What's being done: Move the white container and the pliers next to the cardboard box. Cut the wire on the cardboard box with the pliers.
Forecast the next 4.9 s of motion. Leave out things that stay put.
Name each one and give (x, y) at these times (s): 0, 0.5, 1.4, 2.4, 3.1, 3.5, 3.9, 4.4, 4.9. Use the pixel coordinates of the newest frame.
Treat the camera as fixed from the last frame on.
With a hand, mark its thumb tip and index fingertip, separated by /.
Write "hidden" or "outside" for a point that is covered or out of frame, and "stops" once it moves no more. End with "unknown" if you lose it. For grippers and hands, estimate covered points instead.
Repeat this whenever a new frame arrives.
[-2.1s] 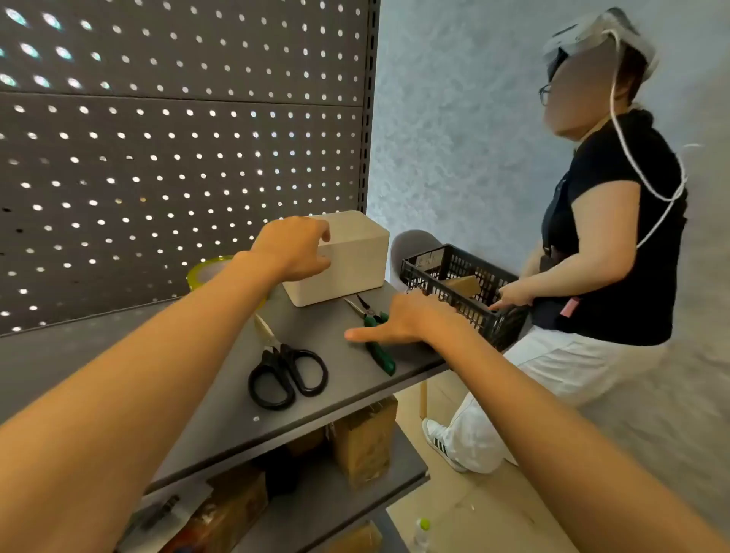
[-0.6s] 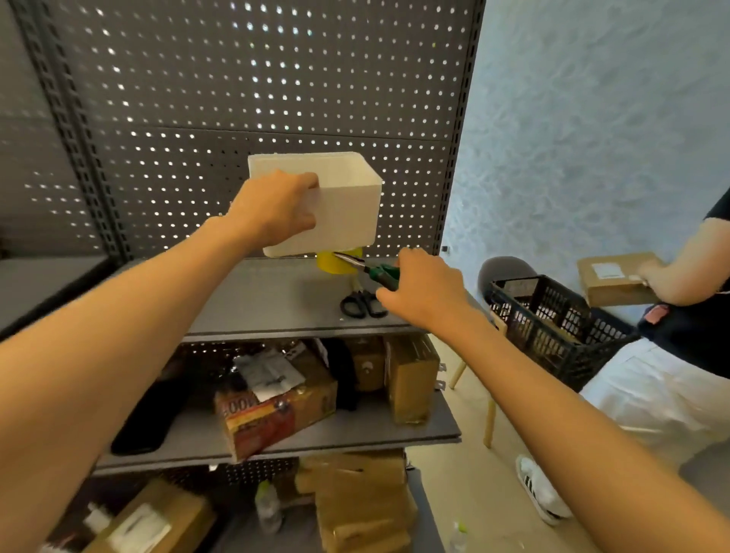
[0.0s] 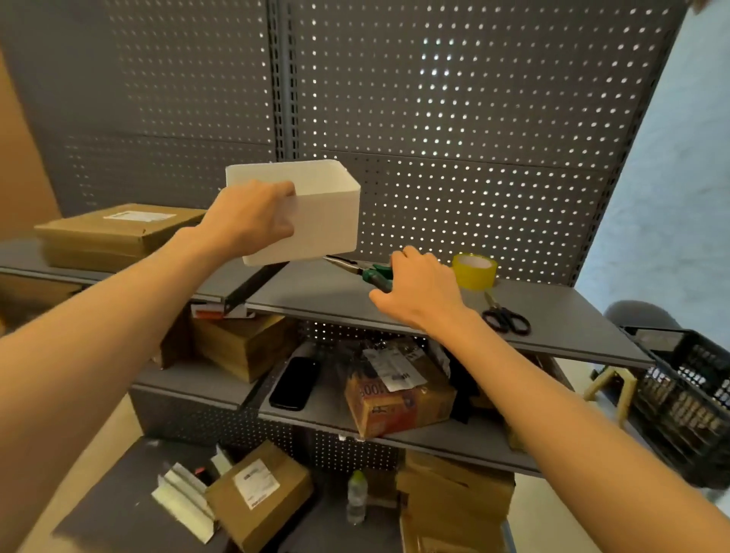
white plastic container: (306, 212) (102, 195) outside (21, 170) (49, 211) (50, 216) (37, 211) stops
green-handled pliers: (367, 273) (183, 261) (61, 200) (91, 188) (99, 201) (104, 203) (101, 202) (81, 208) (77, 225)
left hand: (290, 216)/(290, 192) (89, 202)/(94, 187) outside (10, 176)/(7, 167) (40, 216)/(39, 208) (42, 221)/(35, 214) (43, 205)/(53, 195) (32, 209)/(63, 208) (19, 222)/(71, 220)
right hand: (369, 283)/(393, 267) (180, 271)/(211, 253) (60, 208)/(88, 196) (88, 196)/(112, 189) (90, 205)/(117, 203) (96, 206)/(123, 203) (93, 206)/(120, 202) (73, 213)/(96, 207) (68, 229)/(92, 218)

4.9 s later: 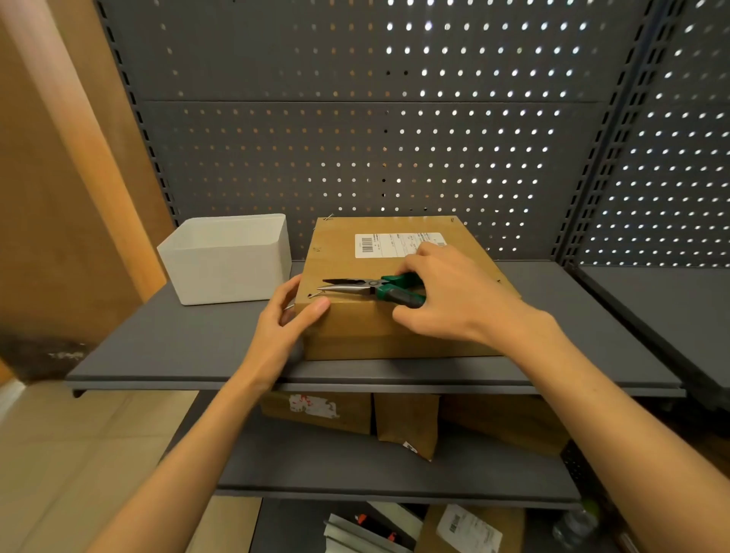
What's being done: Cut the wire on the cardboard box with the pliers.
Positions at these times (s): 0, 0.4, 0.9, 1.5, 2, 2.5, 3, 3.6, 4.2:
green-handled pliers: (382, 288) (377, 293) (375, 293) (381, 289) (397, 284) (401, 272) (377, 246) (301, 221) (294, 224)
thin metal wire piece: (317, 293) (317, 293) (317, 293) (316, 294) (322, 289) (323, 267) (304, 232) (245, 211) hidden
left hand: (325, 309)/(312, 270) (324, 311)/(312, 274) (321, 303)/(314, 282) (324, 303)/(316, 285) (323, 303)/(316, 286) (323, 301)/(316, 285) (314, 294)/(313, 284) (265, 276)/(265, 279) (262, 286)/(258, 286)
right hand: (385, 301)/(387, 268) (382, 301)/(380, 268) (385, 302)/(377, 277) (391, 296)/(385, 281) (407, 294)/(404, 277) (412, 283)/(405, 268) (385, 263)/(391, 258) (310, 231)/(324, 233) (295, 233)/(312, 217)

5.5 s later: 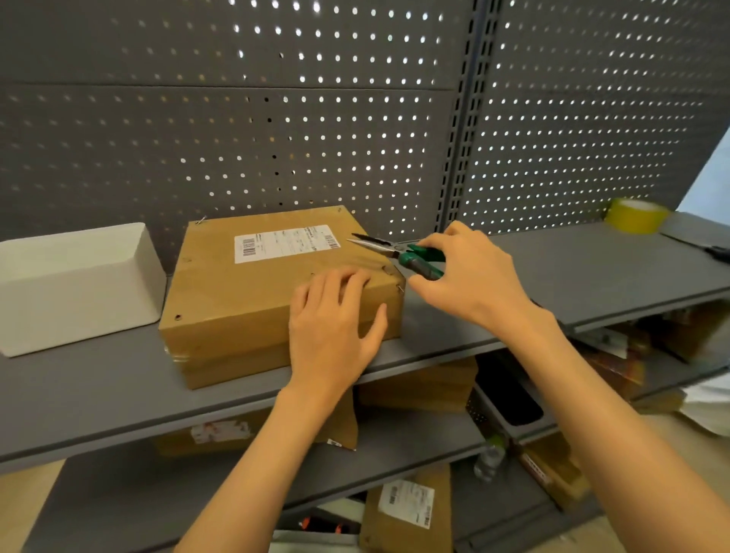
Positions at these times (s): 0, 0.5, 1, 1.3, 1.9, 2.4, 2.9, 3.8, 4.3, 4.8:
green-handled pliers: (404, 254) (425, 268) (428, 276) (427, 275) (431, 274) (420, 267) (414, 250) (292, 236) (184, 233) (135, 227)
thin metal wire piece: (388, 269) (388, 269) (388, 269) (387, 274) (389, 274) (381, 266) (376, 247) (252, 239) (147, 236) (103, 229)
left hand: (380, 301)/(361, 277) (385, 297)/(363, 273) (385, 297)/(362, 273) (386, 296)/(363, 271) (385, 297)/(362, 272) (385, 297)/(362, 273) (385, 297)/(361, 274) (247, 286)/(232, 287) (110, 289)/(105, 297) (80, 288)/(82, 298)
right hand: (404, 268)/(412, 236) (430, 278)/(434, 245) (440, 285)/(445, 271) (441, 284)/(445, 276) (441, 282)/(450, 271) (429, 278)/(439, 274) (422, 263)/(431, 258) (298, 251)/(318, 245) (195, 242)/(215, 235) (151, 240)/(173, 232)

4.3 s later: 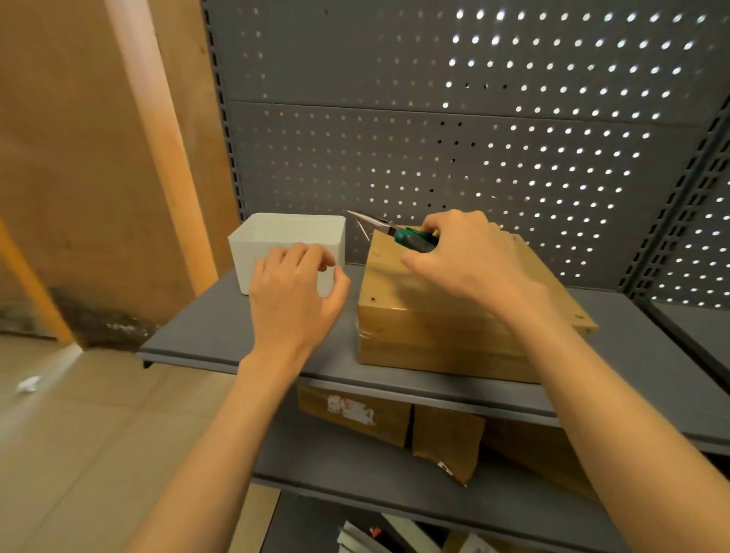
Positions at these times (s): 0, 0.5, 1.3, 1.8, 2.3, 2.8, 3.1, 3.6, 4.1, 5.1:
green-handled pliers: (397, 233) (356, 220) (360, 222) (438, 236) (444, 239) (433, 230) (422, 230) (415, 230) (415, 231) (434, 201)
thin metal wire piece: (363, 229) (328, 217) hidden hidden hidden hidden hidden hidden hidden hidden
thin metal wire piece: (388, 224) (388, 224) (388, 224) (388, 224) (388, 224) (388, 224) (388, 224) (388, 224) (387, 225) (398, 190)
left hand: (338, 264)/(328, 269) (313, 258)/(308, 266) (326, 255)/(326, 263) (380, 260)/(373, 251) (388, 258)/(370, 242) (395, 241)/(364, 232) (394, 238)/(391, 245) stops
right hand: (406, 242)/(417, 239) (366, 233)/(379, 230) (363, 230)/(381, 222) (442, 245)/(459, 237) (449, 247)/(462, 239) (436, 238)/(447, 226) (428, 236)/(437, 226) (419, 236)/(426, 229) (421, 237)/(433, 229) (438, 213)/(448, 219)

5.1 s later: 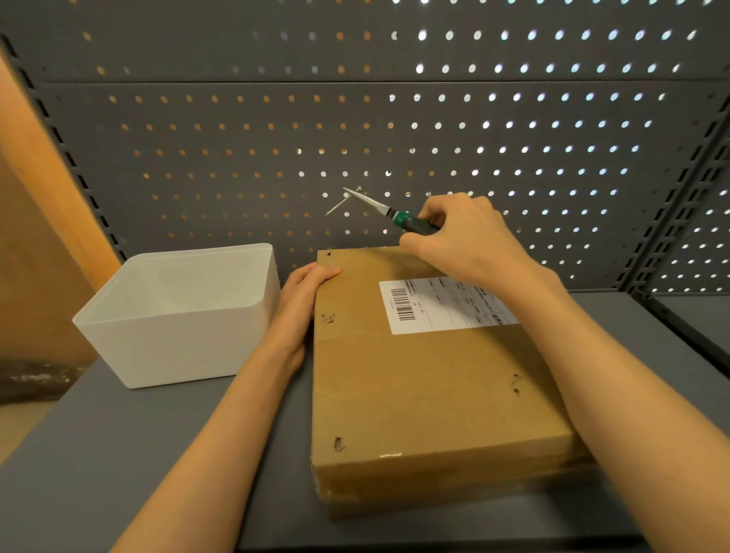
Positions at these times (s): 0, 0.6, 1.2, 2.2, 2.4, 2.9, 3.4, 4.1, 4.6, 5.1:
green-handled pliers: (395, 214) (392, 210) (307, 212) (485, 232) (543, 249) (557, 263) (547, 259) (547, 259) (557, 257) (568, 263)
thin metal wire piece: (341, 202) (337, 193) (246, 213) hidden hidden hidden hidden hidden hidden hidden
left hand: (343, 269)/(340, 269) (342, 265)/(343, 264) (227, 265)/(230, 254) (415, 248)/(402, 244) (478, 248)/(435, 253) (470, 244)/(444, 253) (470, 242)/(444, 252) (471, 242)/(444, 254) (471, 244)/(446, 253) (477, 247)/(453, 263)
right hand: (402, 233)/(417, 237) (401, 232)/(417, 229) (322, 231)/(338, 217) (473, 243)/(511, 227) (544, 261)/(574, 238) (562, 276)/(591, 240) (556, 271)/(577, 245) (560, 269)/(583, 240) (570, 272)/(592, 238) (579, 275)/(592, 232)

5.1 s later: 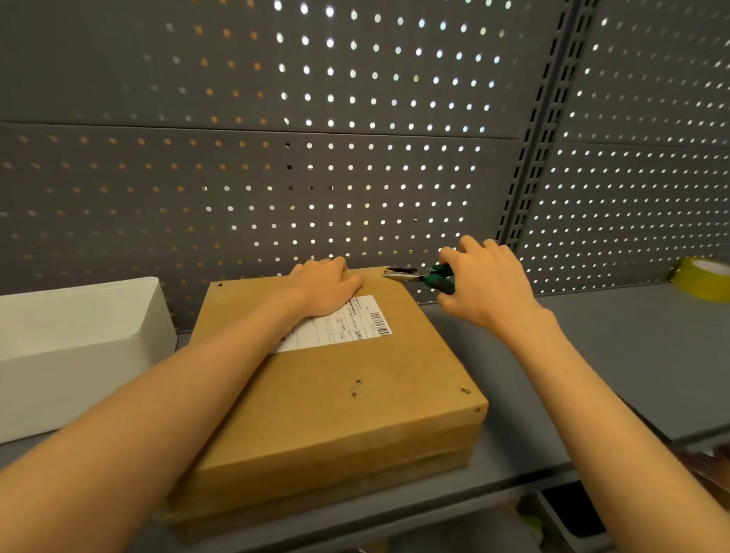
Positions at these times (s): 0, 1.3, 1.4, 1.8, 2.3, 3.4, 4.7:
green-handled pliers: (425, 277) (417, 283) (417, 283) (417, 284) (416, 284) (398, 277) (294, 239)
left hand: (357, 269)/(339, 284) (358, 269)/(342, 282) (358, 270)/(342, 283) (359, 270)/(341, 282) (359, 270)/(341, 282) (361, 271)/(343, 280) (224, 261)/(216, 261)
right hand: (433, 286)/(441, 251) (424, 292)/(438, 273) (424, 290)/(438, 273) (423, 290)/(439, 275) (422, 291)/(438, 275) (405, 284)/(423, 268) (309, 257)/(327, 248)

